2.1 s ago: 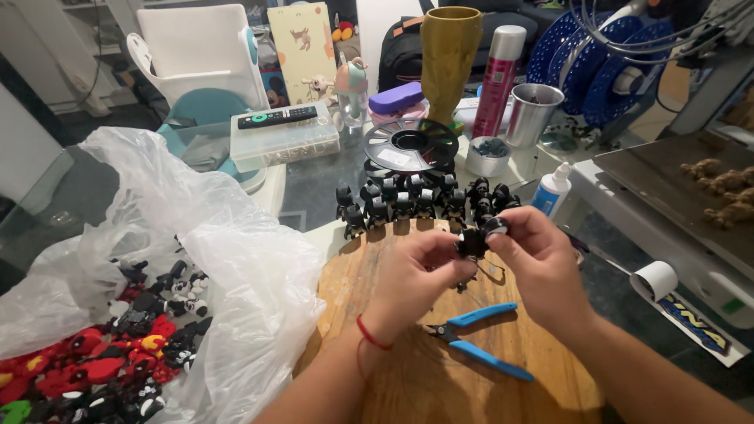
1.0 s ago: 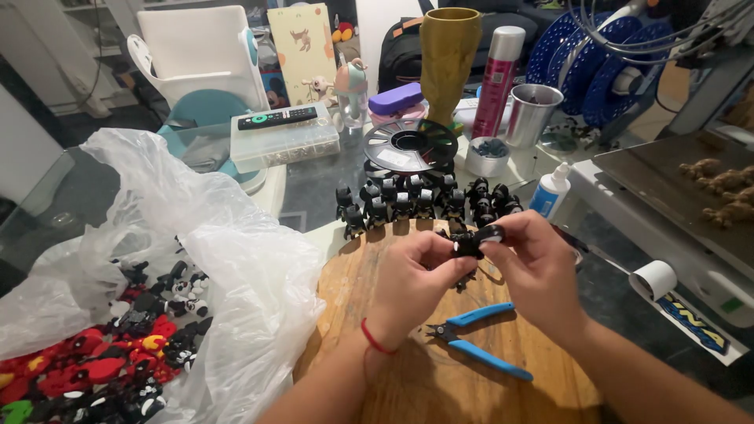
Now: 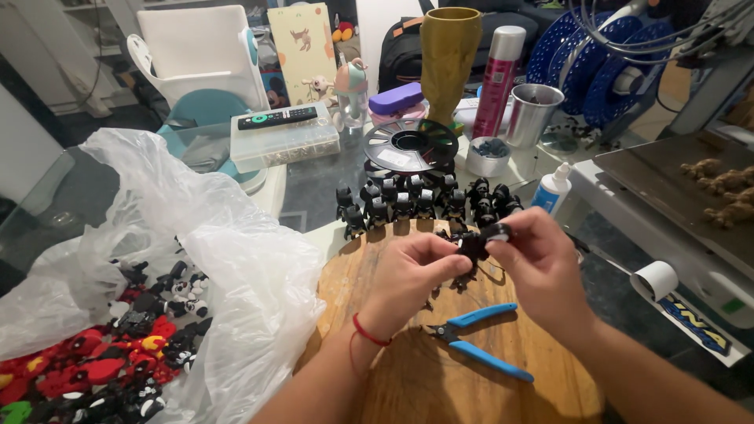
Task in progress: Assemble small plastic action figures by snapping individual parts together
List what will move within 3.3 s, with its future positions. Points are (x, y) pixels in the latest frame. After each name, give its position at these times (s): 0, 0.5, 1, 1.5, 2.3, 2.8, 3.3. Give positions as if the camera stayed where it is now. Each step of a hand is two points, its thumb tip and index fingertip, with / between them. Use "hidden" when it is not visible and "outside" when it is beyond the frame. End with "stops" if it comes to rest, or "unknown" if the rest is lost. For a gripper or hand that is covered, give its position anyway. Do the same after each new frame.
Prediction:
black figure with white ghost mask: (482, 240) (478, 243) (476, 241) (481, 239) (483, 239) (519, 209) (527, 225)
left hand: (469, 262)/(462, 250) (481, 269)/(467, 256) (469, 263)/(462, 250) (466, 252)/(458, 236) (408, 211)/(423, 227) (407, 214)/(417, 226) (413, 218)/(420, 230)
right hand: (489, 242)/(497, 228) (488, 243)/(496, 233) (483, 247)/(491, 237) (487, 243)/(496, 233) (483, 240)/(488, 230) (519, 215)/(519, 200) (524, 227)/(528, 212)

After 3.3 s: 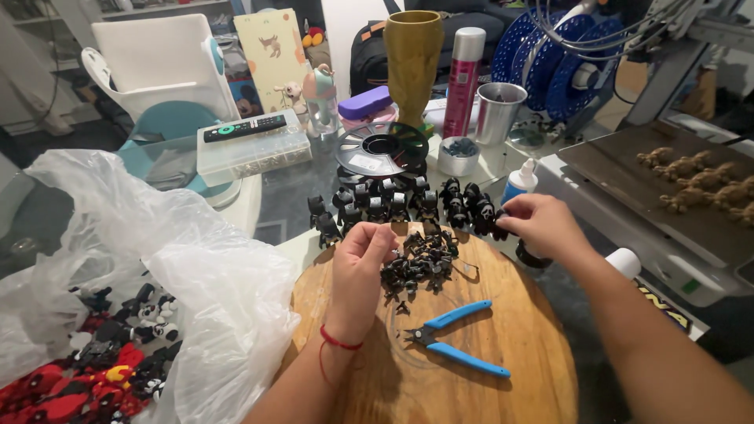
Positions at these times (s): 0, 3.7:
left hand: (386, 226)/(393, 237) (28, 392)/(44, 364)

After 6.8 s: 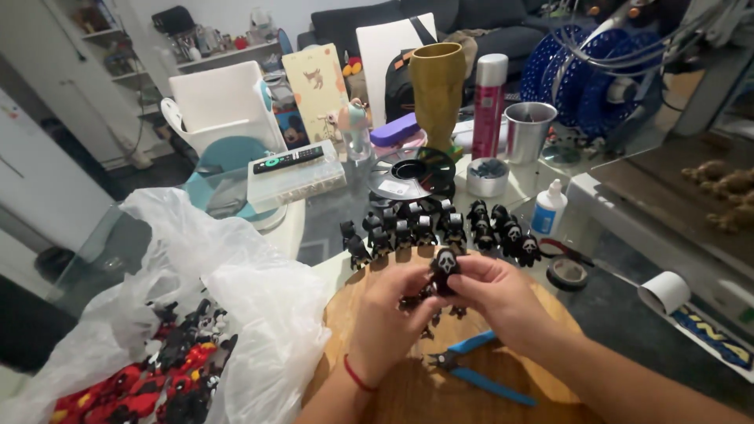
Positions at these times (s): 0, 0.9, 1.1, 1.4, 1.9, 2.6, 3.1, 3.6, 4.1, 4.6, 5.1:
left hand: (437, 298)/(428, 271) (425, 292)/(429, 297) (424, 289)/(430, 293) (434, 292)/(431, 297) (433, 293)/(433, 299) (430, 290)/(426, 270) (442, 289)/(440, 266) (445, 298)/(431, 250) stops
right hand: (447, 282)/(438, 271) (457, 282)/(448, 276) (457, 285)/(450, 281) (460, 282)/(453, 275) (459, 281)/(450, 272) (463, 277)/(456, 265) (453, 283)/(449, 267) (454, 278)/(449, 272) stops

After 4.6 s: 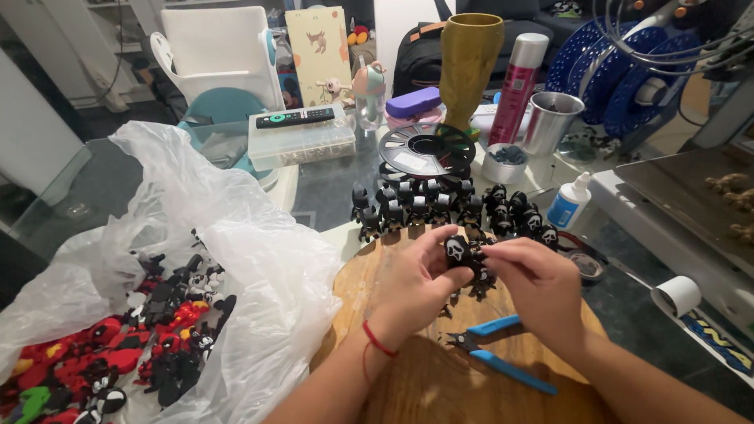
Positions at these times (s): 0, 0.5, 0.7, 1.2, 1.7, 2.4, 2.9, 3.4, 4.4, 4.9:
black figure with white ghost mask: (459, 256) (459, 254) (459, 252) (462, 257) (467, 263) (470, 265) (476, 268) (481, 261) (485, 251) (495, 251)
left hand: (474, 275)/(462, 229) (470, 274)/(460, 229) (469, 270)/(457, 226) (470, 275)/(458, 228) (477, 290)/(466, 236) (478, 288)/(460, 230) (476, 288)/(467, 232) (476, 283)/(465, 233) (480, 274)/(463, 237) (485, 274)/(478, 256)
right hand: (487, 257)/(484, 255) (487, 260)/(482, 253) (484, 261)/(479, 258) (487, 259)/(481, 251) (492, 256)/(484, 255) (483, 265)/(485, 243) (482, 262)/(477, 240) (491, 255)/(481, 240) (488, 257)/(484, 238) (497, 258)/(494, 240)

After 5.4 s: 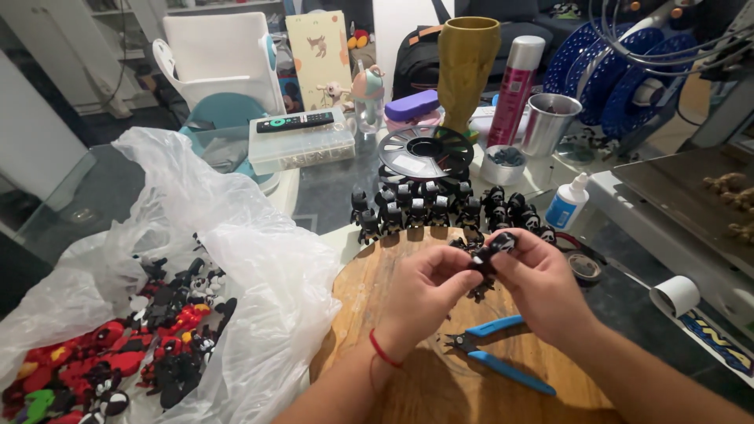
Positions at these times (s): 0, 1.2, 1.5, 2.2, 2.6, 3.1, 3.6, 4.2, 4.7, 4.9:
left hand: (481, 274)/(476, 261) (466, 271)/(463, 266) (467, 270)/(465, 267) (468, 267)/(468, 264) (467, 267)/(466, 263) (466, 268)/(469, 255) (466, 267)/(466, 260) (451, 251)/(461, 245) (446, 245)/(454, 236) (431, 235)/(450, 239)
right hand: (491, 256)/(488, 240) (483, 258)/(486, 244) (486, 255)/(486, 242) (490, 251)/(495, 238) (485, 255)/(495, 248) (487, 253)/(496, 249) (484, 257)/(499, 253) (491, 251)/(498, 249) (491, 250)/(506, 248) (491, 249)/(506, 247)

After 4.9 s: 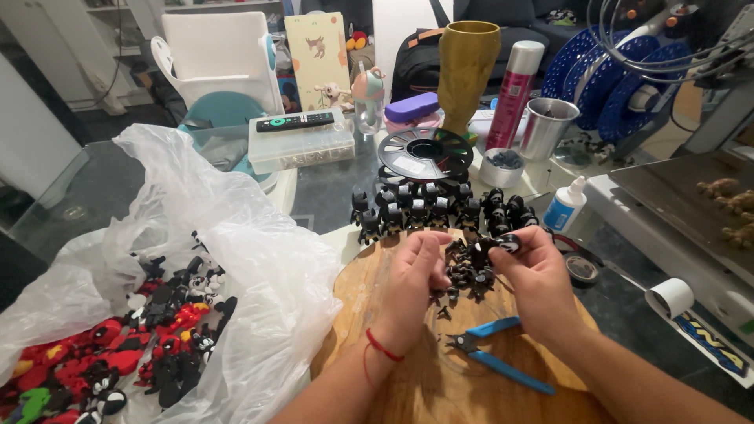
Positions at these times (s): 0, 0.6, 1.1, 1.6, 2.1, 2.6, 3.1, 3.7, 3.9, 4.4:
black figure with white ghost mask: (496, 246) (490, 251) (486, 254) (484, 259) (492, 251) (487, 254) (487, 256) (489, 252) (492, 252) (486, 255)
left hand: (435, 237)/(453, 241) (418, 231)/(450, 231) (470, 266)/(464, 248) (468, 262)/(454, 261) (421, 232)/(448, 226) (481, 276)/(469, 250) (480, 273)/(466, 259) (466, 257)/(468, 249) (482, 273)/(472, 249) (472, 267)/(465, 248)
right hand: (492, 251)/(507, 250) (487, 254)/(500, 247) (482, 260)/(490, 254) (478, 267)/(494, 260) (490, 257)/(507, 253) (484, 259)/(496, 251) (485, 265)/(504, 256) (490, 259)/(499, 250) (485, 264)/(502, 253) (485, 259)/(490, 252)

